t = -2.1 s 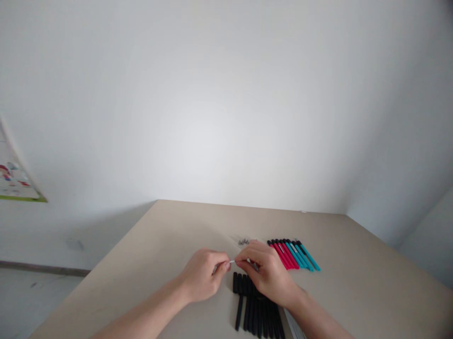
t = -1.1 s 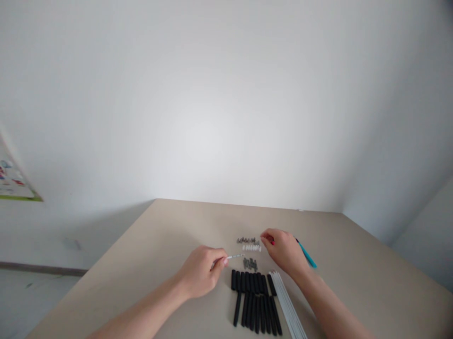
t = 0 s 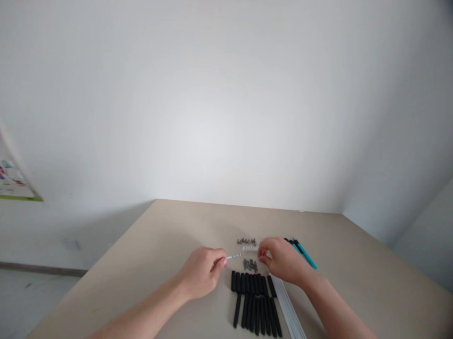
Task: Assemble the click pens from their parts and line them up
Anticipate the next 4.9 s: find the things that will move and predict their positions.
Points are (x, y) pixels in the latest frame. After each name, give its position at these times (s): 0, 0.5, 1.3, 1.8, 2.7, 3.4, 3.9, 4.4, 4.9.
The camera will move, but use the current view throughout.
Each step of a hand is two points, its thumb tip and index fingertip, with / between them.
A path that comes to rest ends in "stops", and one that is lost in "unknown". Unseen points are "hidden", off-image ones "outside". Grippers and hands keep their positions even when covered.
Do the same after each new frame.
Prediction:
thin white ink refill: (234, 256) (234, 256) (234, 257) (233, 256) (236, 251) (241, 244) (237, 251) (235, 253) (233, 254)
left hand: (226, 258)/(223, 274) (226, 258)/(224, 273) (226, 258)/(224, 274) (226, 258)/(223, 275) (229, 257)/(233, 263) (225, 252)/(228, 237) (225, 253)/(229, 237) (224, 252)/(228, 239) (223, 251)/(226, 239)
right hand: (265, 256)/(260, 260) (263, 256)/(258, 257) (265, 242)/(260, 246) (243, 259)/(239, 258) (244, 251)/(238, 251) (256, 237)/(254, 238) (256, 256)/(246, 255) (256, 267)/(245, 259) (255, 275)/(243, 263)

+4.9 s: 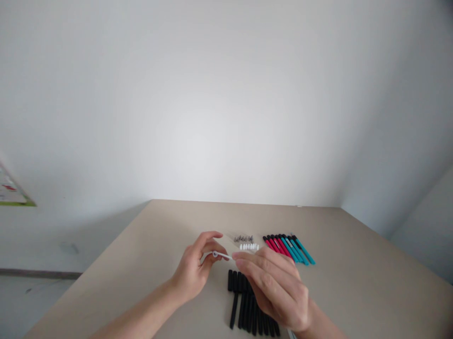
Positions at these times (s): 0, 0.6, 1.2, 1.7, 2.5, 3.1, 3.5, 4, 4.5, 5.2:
thin white ink refill: (226, 256) (229, 252) (227, 244) (228, 247) (227, 245) (229, 249) (229, 248) (230, 249) stops
left hand: (218, 252)/(221, 239) (226, 258)/(227, 247) (223, 250)/(222, 266) (223, 250)/(221, 262) (220, 246)/(219, 261) (223, 250)/(221, 261) (224, 251)/(222, 262) (223, 250)/(223, 266) (223, 251)/(222, 264) (224, 252)/(222, 269)
right hand: (250, 276)/(235, 265) (236, 252)/(231, 254) (260, 228)/(257, 232) (261, 236)/(257, 239) (265, 250)/(258, 249) (262, 253)/(259, 256) (258, 252)/(256, 256) (260, 249)/(257, 252) (259, 260)/(255, 264) (235, 316)/(225, 320)

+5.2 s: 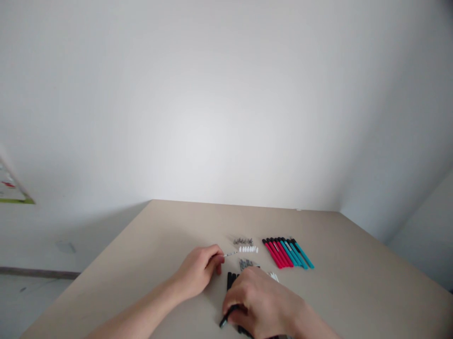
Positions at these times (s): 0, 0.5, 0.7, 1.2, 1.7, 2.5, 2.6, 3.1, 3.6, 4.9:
long black pen tube: (228, 315) (251, 242) (246, 243) (244, 246) (233, 255) (230, 262) (231, 263) (234, 261) (231, 263) (236, 256)
left hand: (223, 254)/(221, 271) (222, 252)/(221, 269) (222, 251)/(222, 269) (222, 251)/(221, 269) (226, 261)/(228, 258) (229, 267)/(226, 269) (230, 269)/(228, 267) (228, 263)/(226, 277) (227, 268)/(226, 270) (226, 263)/(223, 267)
right hand: (233, 319)/(223, 323) (249, 244)/(249, 244) (248, 242)/(247, 242) (245, 245)/(243, 244) (236, 255)/(232, 255) (235, 257)/(240, 275) (234, 257)/(240, 278) (237, 261)/(236, 270) (237, 259)/(247, 279) (242, 257)/(239, 259)

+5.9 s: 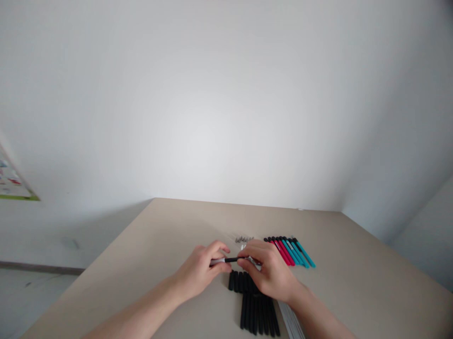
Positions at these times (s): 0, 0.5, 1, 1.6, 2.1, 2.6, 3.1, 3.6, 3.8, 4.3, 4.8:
left hand: (230, 266)/(229, 258) (231, 264)/(229, 267) (229, 261)/(226, 273) (223, 259)/(226, 269) (225, 257)/(225, 267) (224, 259)/(221, 266) (224, 258)/(222, 264) (221, 255)/(220, 260) (224, 255)/(223, 263) (221, 254)/(223, 263) (220, 255)/(221, 262)
right hand: (240, 259)/(239, 265) (236, 258)/(241, 272) (235, 260)/(238, 270) (238, 257)/(253, 272) (239, 257)/(253, 270) (239, 255)/(252, 270) (239, 255)/(252, 270) (239, 254)/(252, 271) (240, 253)/(252, 269) (242, 256)/(250, 270) (267, 242)/(261, 243)

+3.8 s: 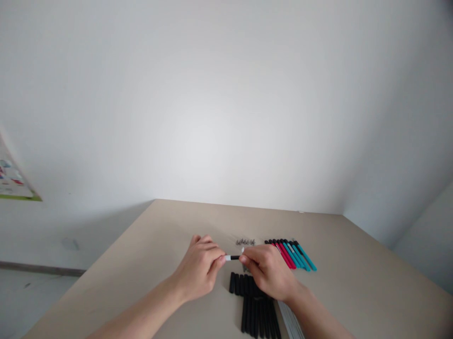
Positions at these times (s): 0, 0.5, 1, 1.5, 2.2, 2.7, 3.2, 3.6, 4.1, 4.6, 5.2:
long black pen tube: (236, 257) (237, 257) (235, 254) (235, 256) (235, 258) (235, 258) (235, 260) (235, 261) (237, 261) (237, 255) (234, 248)
short black pen cap: hidden hidden (263, 288) (263, 288) (263, 288) (263, 288) (263, 288) (263, 288) (261, 274) (251, 248) (251, 250)
right hand: (241, 255)/(253, 272) (243, 258)/(251, 272) (268, 245)/(262, 246) (270, 248)/(262, 250) (265, 262)/(262, 266) (265, 263)/(261, 263) (267, 283)/(263, 280) (269, 284)/(267, 284) (267, 270)/(267, 270) (253, 246)/(254, 231) (255, 245)/(253, 232)

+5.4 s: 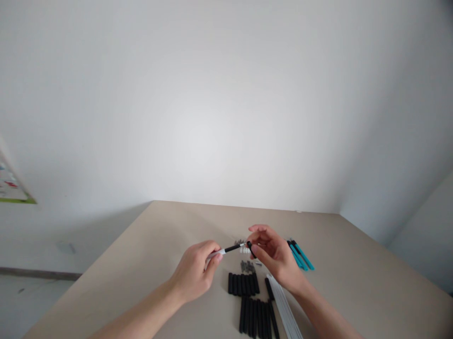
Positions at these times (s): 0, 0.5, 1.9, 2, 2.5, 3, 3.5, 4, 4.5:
white pen barrel: (216, 253) (219, 257) (220, 262) (220, 261) (217, 257) (217, 256) (217, 261) (219, 266) (220, 263)
long black pen tube: (232, 249) (234, 253) (236, 255) (237, 255) (233, 249) (233, 248) (234, 255) stops
short black pen cap: (252, 250) (250, 246) (248, 252) (248, 251) (250, 241) (246, 242) (244, 253) (242, 259) (241, 257)
left hand: (221, 254)/(219, 262) (221, 256)/(222, 265) (225, 260)/(223, 273) (225, 259)/(221, 274) (222, 257)/(214, 275) (222, 255)/(219, 269) (224, 260)/(225, 269) (224, 264)/(221, 277) (225, 261)/(223, 273)
right hand: (253, 245)/(250, 231) (249, 248)/(246, 235) (244, 253)/(241, 254) (246, 250)/(242, 251) (251, 238)/(248, 237) (250, 241)/(249, 238) (240, 254)/(238, 254) (241, 261)/(240, 265) (253, 243)/(255, 257)

